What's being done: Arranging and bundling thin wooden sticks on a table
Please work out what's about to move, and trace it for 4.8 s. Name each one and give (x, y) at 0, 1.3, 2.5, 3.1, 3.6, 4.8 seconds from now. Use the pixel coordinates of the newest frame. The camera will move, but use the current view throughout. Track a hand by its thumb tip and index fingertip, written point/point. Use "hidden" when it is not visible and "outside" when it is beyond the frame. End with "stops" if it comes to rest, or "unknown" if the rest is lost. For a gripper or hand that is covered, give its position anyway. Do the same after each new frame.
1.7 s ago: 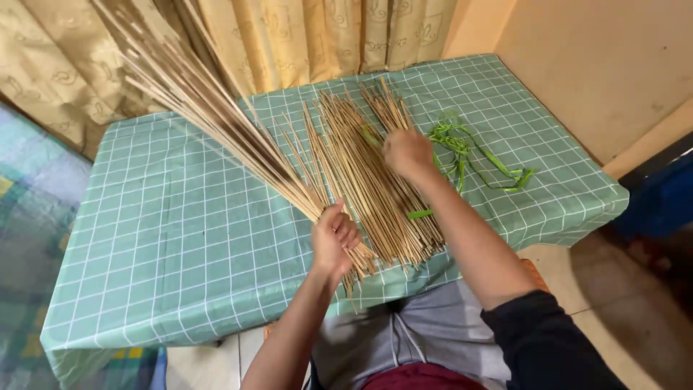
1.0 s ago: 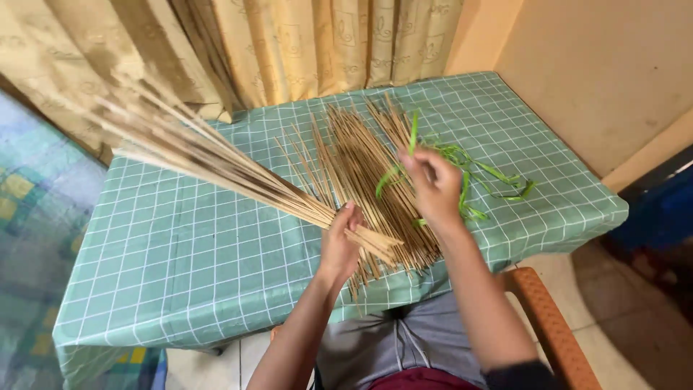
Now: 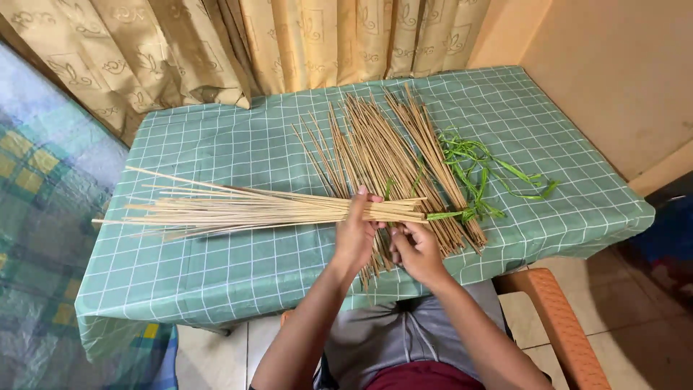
long bundle of wooden sticks: (276, 210) (277, 172) (298, 203) (276, 206) (229, 191) (252, 176)
green tying ribbon: (389, 197) hidden (427, 186) (381, 176) (384, 216) (381, 205)
left hand: (364, 189)/(379, 200) (396, 198)/(402, 212) (379, 191)/(389, 213) (365, 189)/(378, 205) (380, 194)/(387, 217) (353, 172)/(373, 193)
right hand: (394, 232)/(387, 228) (381, 244)/(396, 243) (428, 200)/(414, 199) (397, 230)/(387, 223) (414, 198)/(398, 203) (411, 206)/(391, 193)

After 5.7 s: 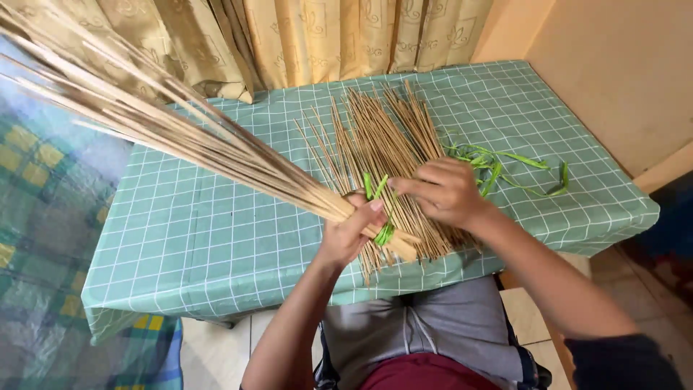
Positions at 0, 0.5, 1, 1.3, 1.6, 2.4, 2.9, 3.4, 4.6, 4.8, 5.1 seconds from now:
long bundle of wooden sticks: (233, 157) (239, 154) (259, 162) (235, 153) (214, 183) (217, 187) (233, 172) (238, 156) (227, 218) (226, 209) (229, 211)
green tying ribbon: (383, 227) (389, 221) (397, 217) (394, 214) (378, 200) (388, 220) (386, 219) (396, 205) (395, 211) (394, 210) (390, 215)
left hand: (377, 202)/(376, 221) (378, 186)/(388, 206) (382, 178)/(389, 197) (393, 188)/(388, 210) (361, 169)/(368, 181) (383, 197)/(385, 216) (382, 203)/(387, 214) (393, 207)/(394, 203) (393, 215)/(389, 213) (387, 211)/(386, 209) (377, 204)/(384, 204)
right hand: (404, 186)/(394, 183) (409, 178)/(395, 172) (416, 202)/(404, 198) (418, 195)/(406, 198) (390, 258)/(381, 252) (397, 206)/(390, 206) (392, 214)/(395, 201) (393, 213)/(402, 207) (398, 217)/(405, 199) (397, 218)/(398, 202) (395, 222)/(389, 213)

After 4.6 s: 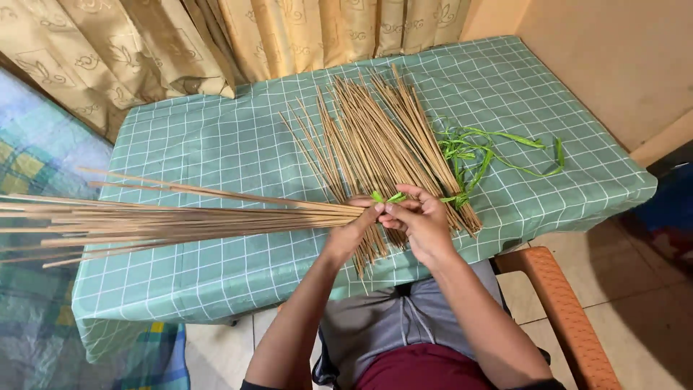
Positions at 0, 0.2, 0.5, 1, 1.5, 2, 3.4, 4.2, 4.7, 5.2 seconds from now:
long bundle of wooden sticks: (211, 220) (211, 211) (214, 212) (219, 200) (219, 196) (227, 180) (286, 145) (314, 151) stops
green tying ribbon: (386, 202) (384, 201) (380, 206) (378, 207) (382, 209) (386, 213) (383, 240) stops
stick bundle with green tie: (430, 149) (430, 149) (430, 149) (430, 149) (430, 149) (430, 149) (431, 144) (458, 131) stops
left hand: (383, 205)/(380, 204) (378, 202)/(377, 200) (366, 196)/(375, 195) (361, 212)/(358, 214) (381, 209)/(383, 203) (394, 207)/(386, 207) (378, 220)/(372, 216) (375, 223)/(355, 213) (377, 223)/(351, 214) (384, 223)/(355, 210)
right hand: (388, 208)/(396, 189) (387, 209)/(388, 192) (385, 213)/(378, 204) (388, 218)/(376, 209) (388, 213)/(387, 211) (399, 219)/(395, 212) (446, 199)/(462, 178) (469, 190)/(484, 165) (482, 199)/(489, 179) (479, 189)/(493, 182)

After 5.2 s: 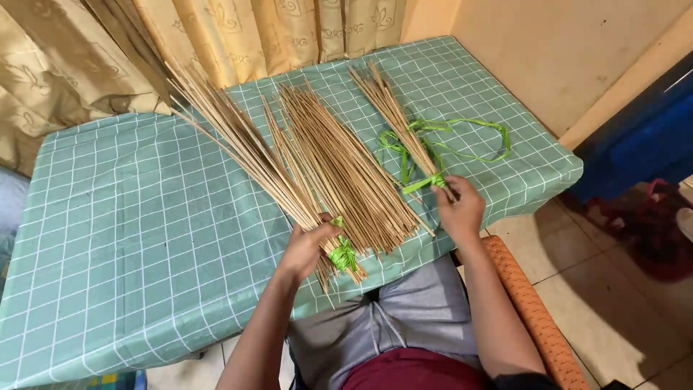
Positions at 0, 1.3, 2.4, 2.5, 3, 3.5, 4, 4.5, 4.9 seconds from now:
long bundle of wooden sticks: (265, 168) (247, 152) (383, 131) (383, 133) (386, 139) stops
green tying ribbon: (342, 255) (363, 242) hidden hidden (424, 194) stops
stick bundle with green tie: (406, 136) (387, 154) stops
small bunch of wooden sticks: hidden hidden hidden hidden (348, 145) (345, 144) (304, 167) (306, 173) (299, 168)
left hand: (341, 235)/(312, 223) (356, 224)/(351, 215) (301, 202)/(306, 196) (303, 199)/(308, 196) (319, 202)/(325, 200) (328, 183)/(338, 183) (321, 176)/(332, 185) (310, 175)/(323, 178) (311, 170)/(322, 168)
right hand: (433, 187)/(444, 179) (353, 243)/(344, 200) (405, 185)/(415, 159) (394, 179)/(396, 160) (370, 193)/(367, 170) (375, 185)/(362, 168) (346, 221)/(332, 195) (358, 243)/(345, 218) (355, 223)/(344, 201)

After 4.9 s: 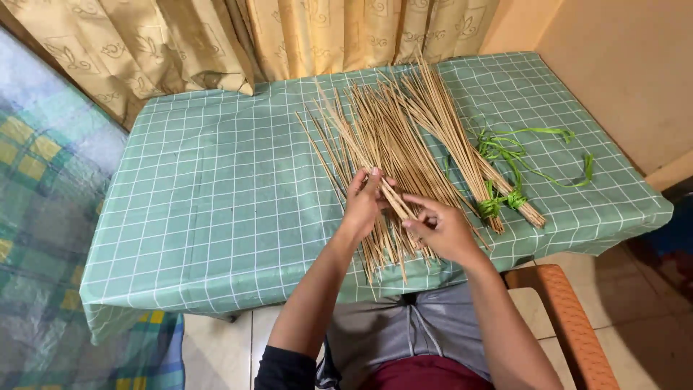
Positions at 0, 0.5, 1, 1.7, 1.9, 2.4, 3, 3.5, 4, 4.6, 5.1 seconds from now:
small bunch of wooden sticks: (366, 163) (357, 161) (351, 149) (363, 158) (370, 155) (347, 160) (343, 144) (350, 148) (385, 138) (358, 148) (352, 141)
left hand: (376, 167)/(386, 166) (361, 167)/(376, 174) (348, 163)/(372, 169) (374, 170)/(391, 177) (378, 173)/(394, 186) (354, 176)/(377, 189) (349, 173)/(376, 186) (356, 176)/(383, 184) (384, 176)/(401, 194) (363, 167)/(380, 179) (348, 170)/(378, 181)
right hand: (411, 225)/(404, 202) (413, 212)/(406, 208) (399, 228)/(398, 202) (413, 213)/(413, 194) (394, 218)/(392, 202) (429, 211)/(405, 209) (423, 222)/(423, 207) (441, 202)/(439, 185) (405, 221)/(407, 199) (394, 262)/(381, 226) (398, 232)/(398, 231)

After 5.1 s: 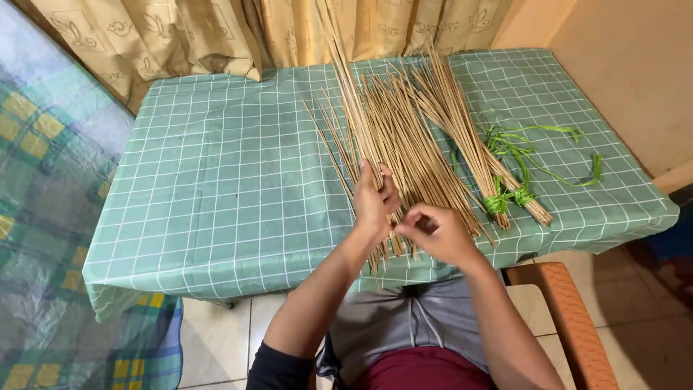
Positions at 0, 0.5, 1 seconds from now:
right hand: (405, 224)/(405, 223) (426, 217)/(419, 197) (446, 198)/(448, 173)

